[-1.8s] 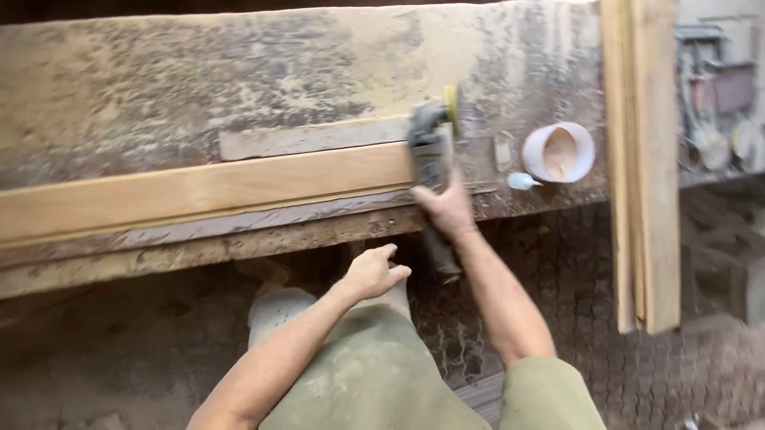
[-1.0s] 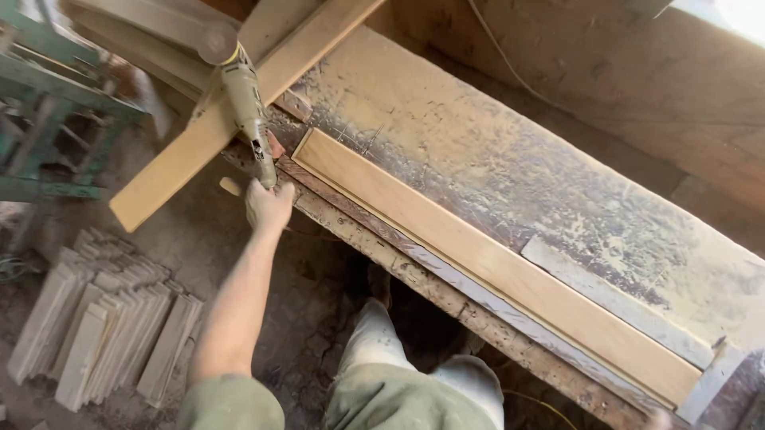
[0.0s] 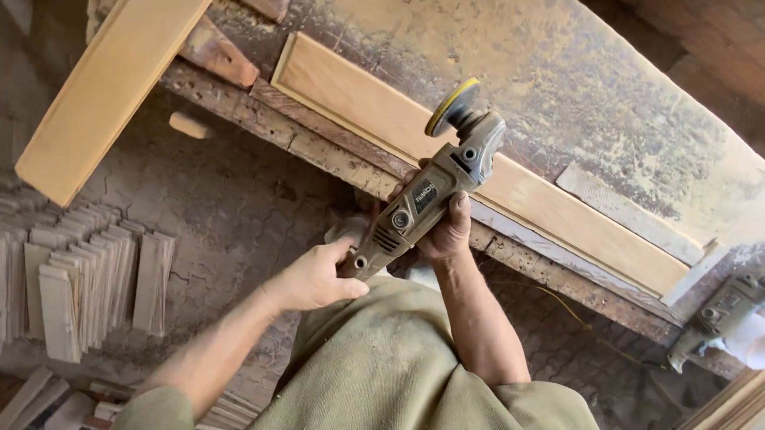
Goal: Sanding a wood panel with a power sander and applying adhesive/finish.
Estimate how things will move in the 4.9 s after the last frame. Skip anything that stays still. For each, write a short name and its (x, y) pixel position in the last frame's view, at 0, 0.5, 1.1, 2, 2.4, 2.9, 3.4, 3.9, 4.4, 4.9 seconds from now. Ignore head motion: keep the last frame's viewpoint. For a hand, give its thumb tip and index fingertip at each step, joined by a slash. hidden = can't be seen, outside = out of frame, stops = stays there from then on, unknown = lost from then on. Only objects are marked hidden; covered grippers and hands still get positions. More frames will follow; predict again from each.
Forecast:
power sander with silver head, small yellow pad and red cord: (428, 197) (415, 201) (518, 250) (573, 271) (648, 319) (579, 296) (568, 278) (376, 190) (432, 211) (272, 136)
left hand: (365, 288)/(364, 256) (362, 293)/(351, 273) (496, 272)/(476, 260) (561, 289)/(545, 280) (641, 327)/(613, 309) (565, 313)/(554, 303) (564, 295)/(532, 274) (362, 209)/(347, 195) (411, 223)/(392, 212) (260, 159)/(269, 160)
right hand: (459, 202)/(419, 164) (422, 211)/(413, 193) (533, 259)/(528, 239) (593, 287)/(580, 266) (651, 323)/(632, 307) (584, 306)/(575, 290) (573, 288)/(551, 269) (369, 195)/(375, 178) (422, 215)/(415, 202) (260, 144)/(273, 130)

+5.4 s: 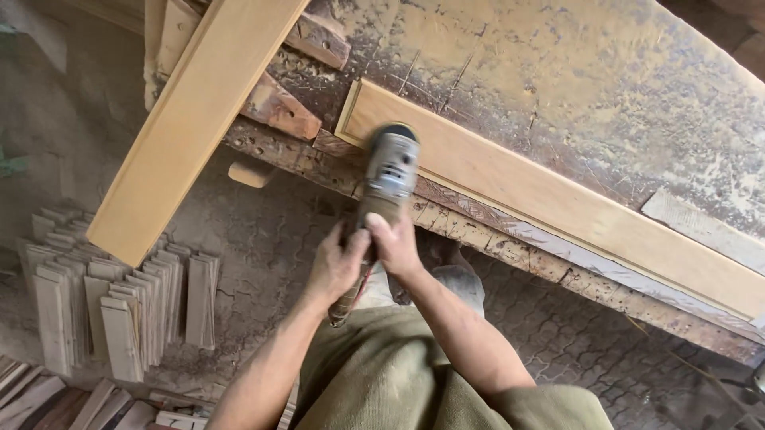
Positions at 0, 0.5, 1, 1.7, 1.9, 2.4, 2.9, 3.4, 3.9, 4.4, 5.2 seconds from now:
power sander with silver head, small yellow pad and red cord: (381, 209) (417, 233) (339, 178) (693, 309) outside (604, 273) (360, 173) (513, 250) (589, 266) (387, 196) outside
left hand: (363, 235)/(362, 227) (396, 254)/(388, 252) (331, 201)/(336, 201) (706, 332)/(657, 308) outside/(742, 337) (607, 295)/(565, 276) (359, 202)/(367, 205) (510, 273)/(482, 260) (575, 285)/(540, 262) (377, 218)/(383, 213) outside/(721, 334)
right hand: (373, 218)/(373, 197) (407, 242)/(398, 228) (334, 189)/(334, 169) (690, 312)/(669, 304) outside/(754, 328) (616, 279)/(595, 259) (362, 189)/(357, 173) (516, 258)/(506, 237) (575, 270)/(556, 258) (391, 213)/(388, 194) outside/(748, 337)

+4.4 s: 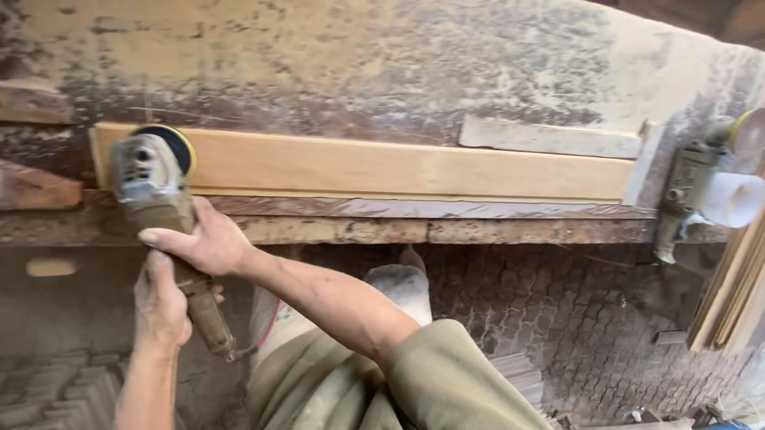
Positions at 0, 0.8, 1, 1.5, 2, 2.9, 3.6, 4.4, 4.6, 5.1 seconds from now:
power sander with silver head, small yellow pad and red cord: (164, 223) (629, 212) (577, 209) (440, 239) (558, 239) (420, 230) (248, 258) (655, 274) (670, 284) (676, 326)
left hand: (158, 250)/(192, 240) (630, 223)/(587, 217) (582, 224)/(546, 218) (445, 268)/(418, 261) (546, 300)/(524, 283) (406, 295)/(386, 292) (266, 325)/(278, 332) (590, 328)/(580, 308) (603, 331)/(598, 314) (523, 290)/(509, 254)
right hand: (151, 242)/(165, 221) (630, 210)/(607, 210) (577, 211)/(557, 208) (461, 249)/(441, 223) (580, 250)/(567, 222) (423, 239)/(407, 225) (238, 279)/(234, 252) (658, 292)/(648, 263) (674, 303)/(666, 268) (681, 349)/(655, 292)

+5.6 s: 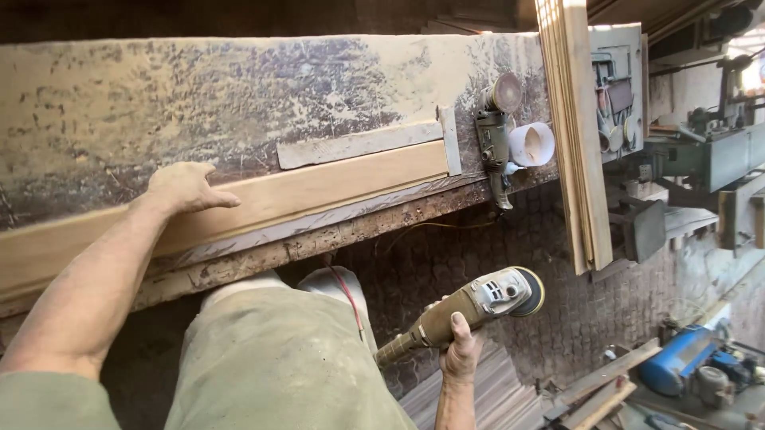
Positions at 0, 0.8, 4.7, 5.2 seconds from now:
power sander with silver head, small yellow pad and red cord: (457, 315) (468, 177) (481, 168) (481, 168)
pale sanded wood panel: (215, 213) (259, 318) hidden outside
darker brown wood panel: (583, 131) (583, 131) (607, 133) (415, 164)
left hand: (237, 203)/(211, 170) (246, 324)/(230, 344) (324, 283)/(291, 284) (369, 231)/(364, 231)
right hand: (458, 316)/(454, 297) (444, 201)/(475, 181) (608, 200)/(648, 183) (521, 231)/(533, 193)

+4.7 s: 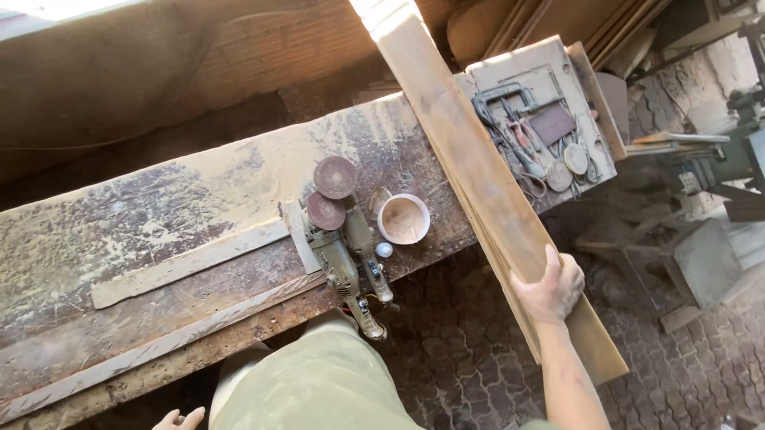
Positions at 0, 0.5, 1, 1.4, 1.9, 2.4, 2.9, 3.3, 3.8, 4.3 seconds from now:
darker brown wood panel: (488, 189) (234, 273) (93, 361) (68, 362) (59, 359) (98, 347) (108, 350) (125, 336) stops
small white glue bottle: (384, 250) (384, 250) (384, 250) (384, 250) (384, 250) (384, 250) (384, 250) (384, 250) (384, 250) (367, 264)
left hand: (206, 402)/(176, 405) (154, 369)/(169, 363) (3, 396)/(25, 384) (1, 386)/(34, 377) (7, 414)/outside outside outside unknown
right hand: (513, 272)/(549, 246) (349, 344)/(339, 299) (184, 336)/(161, 308) (183, 337)/(175, 324) (190, 319)/(177, 308) (160, 357)/(152, 328) (204, 343)/(201, 312) (199, 340)/(203, 313) (384, 263)/(397, 261) (377, 265)/(382, 264)

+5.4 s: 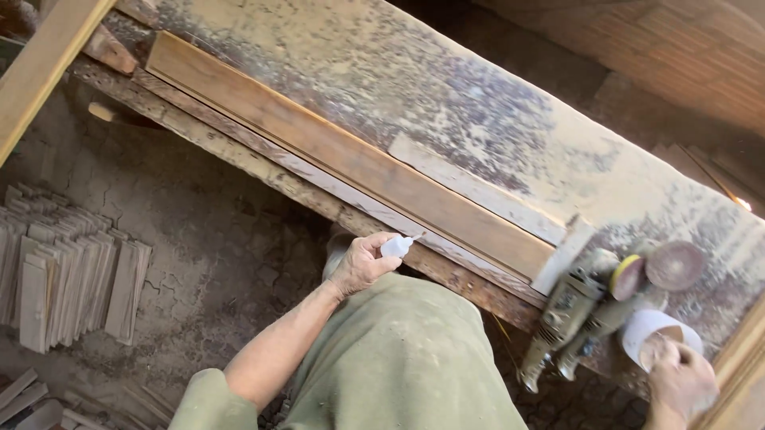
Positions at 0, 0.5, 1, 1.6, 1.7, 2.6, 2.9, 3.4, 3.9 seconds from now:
small white glue bottle: (397, 246) (253, 131) (247, 128) (206, 133) (200, 128) (304, 121) (376, 191) (369, 200) (249, 155)
left hand: (398, 261)/(405, 246) (256, 136)/(252, 140) (249, 130)/(244, 140) (210, 138)/(208, 148) (203, 134)/(205, 144) (311, 139)/(309, 128) (388, 206)/(391, 196) (383, 214)/(386, 200) (260, 166)/(261, 154)
right hand: (669, 351)/(670, 351) (429, 247)/(432, 250) (324, 170)/(328, 173) (257, 146)/(281, 108) (247, 143)/(275, 103) (541, 347)/(567, 362) (637, 313)/(655, 317) (670, 301)/(664, 308) (445, 226)/(452, 213)

